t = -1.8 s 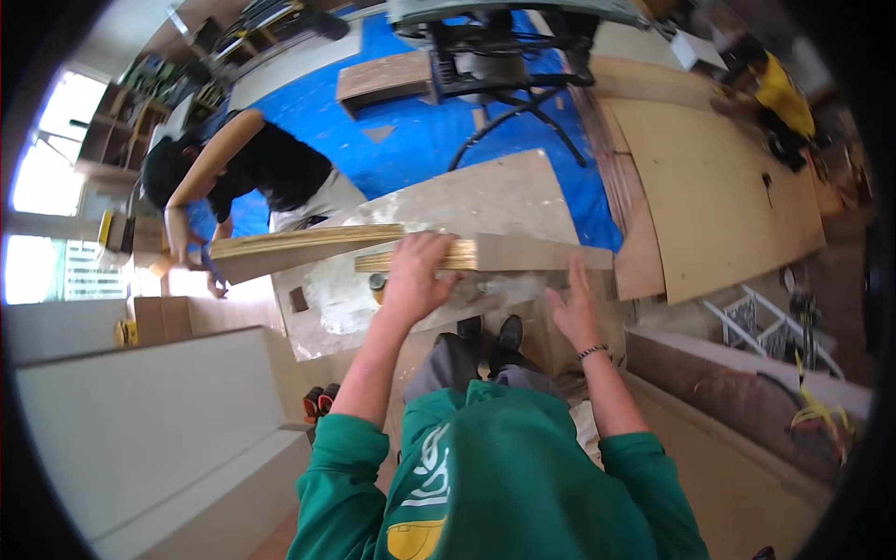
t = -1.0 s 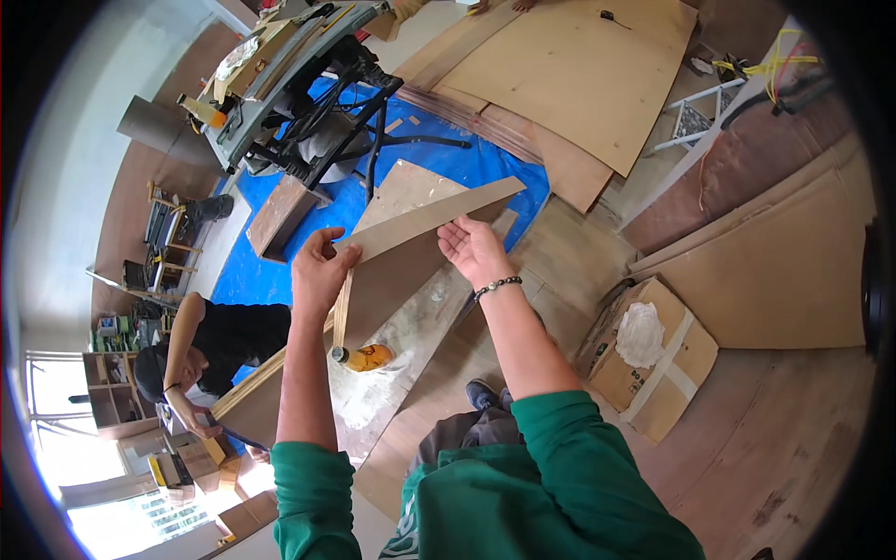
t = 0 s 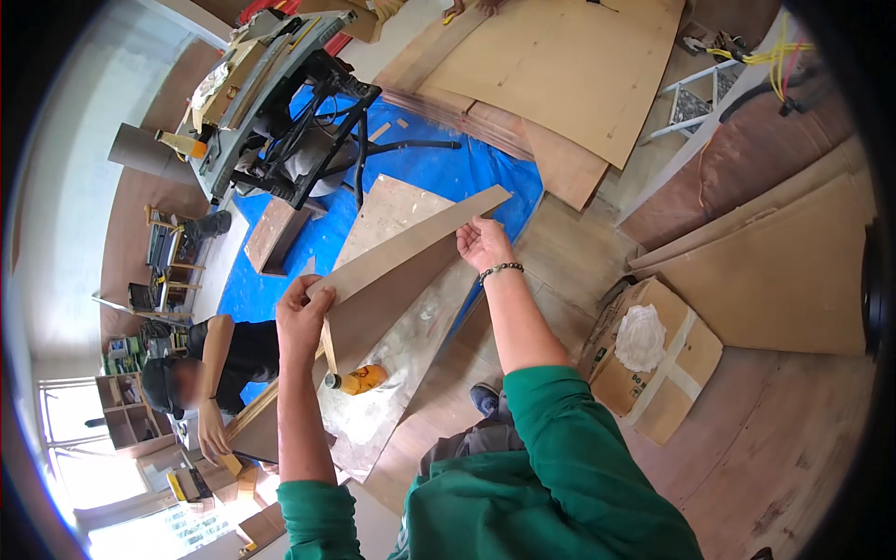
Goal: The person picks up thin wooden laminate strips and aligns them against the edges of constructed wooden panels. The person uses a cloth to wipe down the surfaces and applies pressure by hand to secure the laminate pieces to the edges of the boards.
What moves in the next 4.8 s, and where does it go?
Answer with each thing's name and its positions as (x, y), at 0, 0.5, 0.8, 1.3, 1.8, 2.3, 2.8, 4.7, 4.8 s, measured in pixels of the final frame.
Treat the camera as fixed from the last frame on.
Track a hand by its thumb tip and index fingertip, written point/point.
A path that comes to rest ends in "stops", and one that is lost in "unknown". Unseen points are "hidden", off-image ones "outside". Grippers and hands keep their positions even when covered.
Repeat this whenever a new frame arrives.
thin wooden laminate strip: (409, 242) (415, 255) (412, 260) (408, 255) (397, 256) (381, 260) (382, 267) (350, 271) (351, 271)
left hand: (327, 289)/(326, 284) (327, 303)/(324, 297) (332, 308)/(329, 302) (344, 299)/(334, 289) (352, 297)/(337, 284) (368, 329)/(336, 288) (369, 328)/(338, 282) (361, 319)/(334, 277) (362, 321)/(336, 276)
right hand: (471, 212)/(468, 217) (489, 207)/(490, 213) (473, 222)/(474, 228) (451, 243)/(450, 251) (426, 268)/(427, 278) (423, 276)/(379, 249) (430, 268)/(387, 250) (383, 283)/(338, 264) (384, 282)/(338, 263)

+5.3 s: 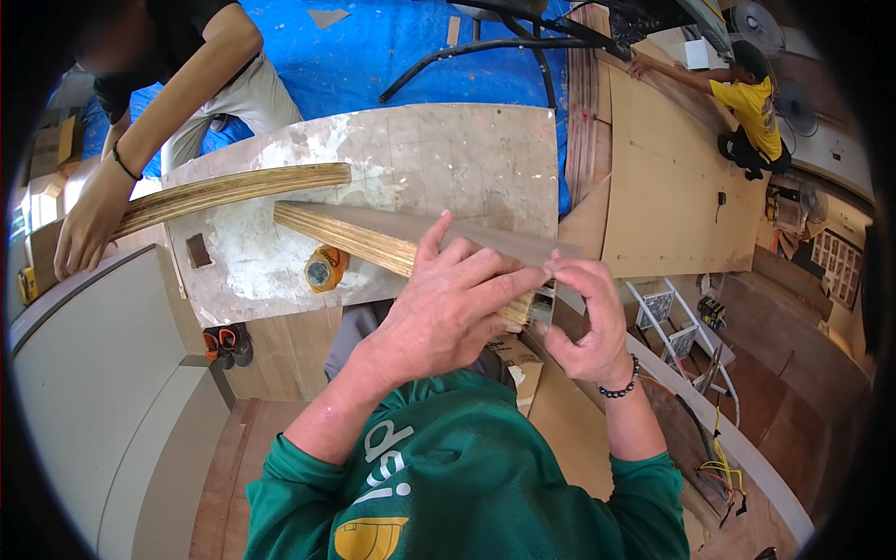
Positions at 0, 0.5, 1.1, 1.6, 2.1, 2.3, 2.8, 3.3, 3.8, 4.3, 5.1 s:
thin wooden laminate strip: (550, 291) (536, 294) (534, 276) (496, 266) (479, 268) (476, 266) (517, 320) (556, 342) (542, 341) (498, 264) (496, 241)
left hand: (482, 324)/(538, 273) (483, 323)/(540, 266) (479, 319)/(527, 259) (464, 318)/(489, 237) (463, 325)/(484, 255) (451, 324)/(500, 264) (469, 358)/(460, 262) (430, 333)/(434, 237) (432, 321)/(445, 246) (523, 324)/(514, 231) (492, 279)/(516, 218)
right hand: (552, 324)/(556, 272) (533, 320)/(541, 275) (494, 346)/(531, 286) (529, 310)/(556, 261) (530, 287)/(555, 253) (532, 288)/(555, 256) (548, 306)/(565, 257) (573, 295)/(576, 254) (588, 276)/(578, 262) (563, 280)/(556, 274) (550, 285)/(531, 276)

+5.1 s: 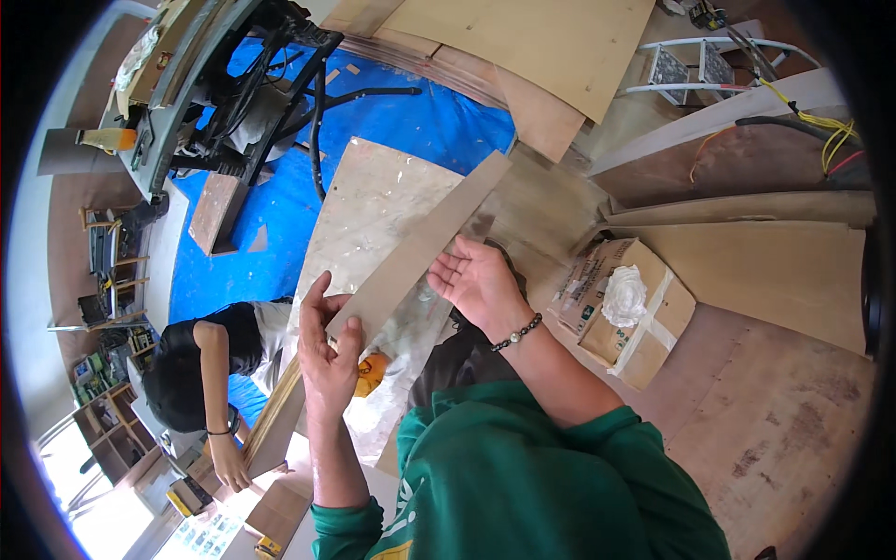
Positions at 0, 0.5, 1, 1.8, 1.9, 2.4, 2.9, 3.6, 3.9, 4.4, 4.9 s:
thin wooden laminate strip: (419, 251) (412, 251) (424, 230) (427, 240) stops
white cloth: (624, 295) (624, 295) (624, 295) (612, 292) (613, 290) (620, 247) (446, 259) (482, 226) (488, 223) (521, 199) (476, 231)
left hand: (350, 322)/(326, 278) (348, 320)/(325, 277) (337, 310)/(315, 267) (342, 325)/(326, 299) (348, 320)/(333, 290) (385, 348)/(316, 301) (386, 334)/(347, 317) (377, 342)/(352, 324) stops
right hand: (460, 235)/(447, 245) (442, 260)/(431, 273) (423, 302)/(419, 301) (606, 301)/(618, 297) (609, 302)/(615, 299) (626, 241)/(624, 230) (449, 243)/(439, 218) (467, 216)/(459, 213) (488, 198)/(485, 196) (531, 177)/(502, 179) (460, 215)/(455, 209)

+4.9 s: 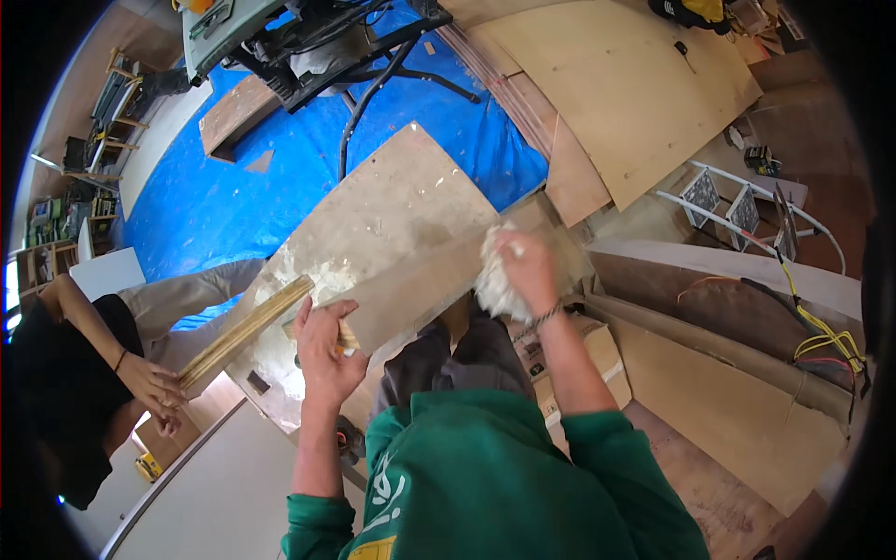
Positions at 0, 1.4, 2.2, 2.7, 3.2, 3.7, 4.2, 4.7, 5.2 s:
white cloth: (498, 273) (512, 250) (543, 234) (513, 264) (503, 278) (496, 279) (503, 281) (511, 281) (488, 290)
left hand: (370, 329)/(352, 304) (360, 334)/(342, 311) (365, 336)/(350, 313) (373, 333)/(361, 305) (382, 326)/(365, 296) (403, 304)/(379, 279) (400, 304)/(376, 278) stops
right hand: (488, 250)/(484, 241) (519, 218)/(514, 218) (553, 202)/(538, 207) (506, 251)/(514, 237) (495, 271)/(511, 238) (486, 258)/(490, 243) (495, 264)/(498, 245) (498, 266)/(501, 241) (474, 281)/(473, 248)

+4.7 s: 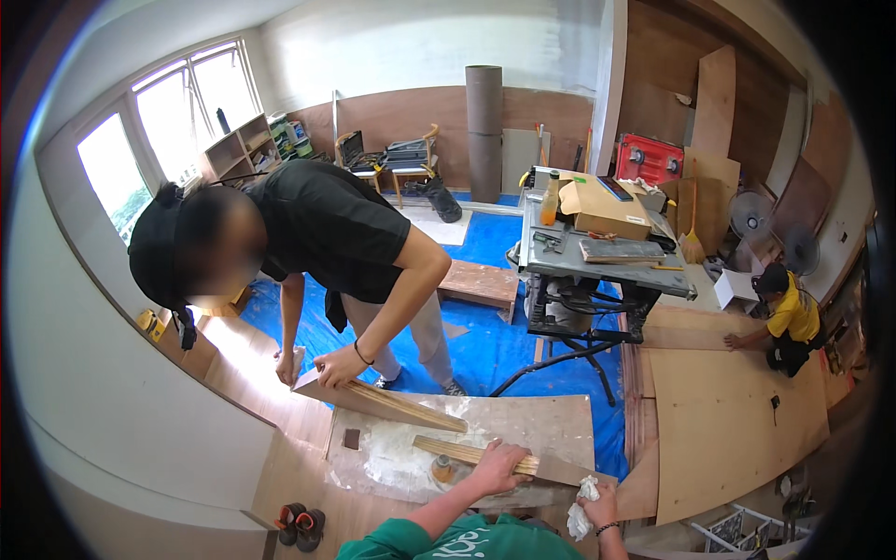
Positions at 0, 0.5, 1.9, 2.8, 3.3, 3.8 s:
white cloth: (581, 510) (572, 502) (559, 492) (635, 431) (597, 490) (576, 499)
right hand: (575, 501)/(586, 489) (562, 497)/(574, 480) (554, 493)/(565, 473) (644, 419)/(631, 414) (597, 466)/(596, 471) (583, 471)/(584, 476)

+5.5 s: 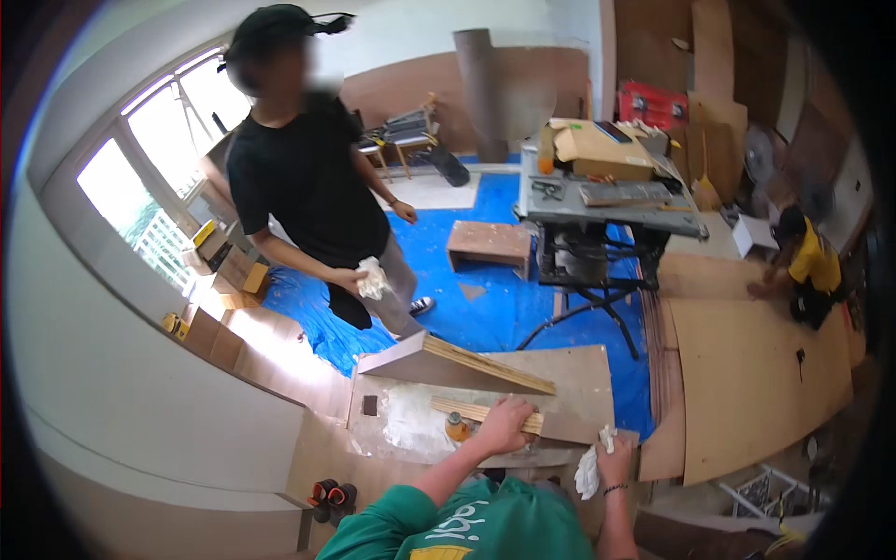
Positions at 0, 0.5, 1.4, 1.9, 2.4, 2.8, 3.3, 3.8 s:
white cloth: (592, 465) (550, 450) (546, 454) (587, 476) (580, 493) (596, 477) (565, 471) (596, 485)
left hand: (531, 440)/(535, 414) (521, 439)/(524, 413) (520, 435)/(525, 409) (525, 438)/(526, 412) (526, 440)/(532, 397) (501, 429)/(505, 387) (561, 461)/(578, 421) (515, 431)/(519, 388)
right hand: (594, 446)/(602, 434) (560, 447)/(563, 428) (555, 450)/(560, 428) (592, 457)/(595, 451) (586, 475)/(591, 475) (613, 454)/(606, 456) (572, 473)/(591, 442) (601, 474)/(610, 468)

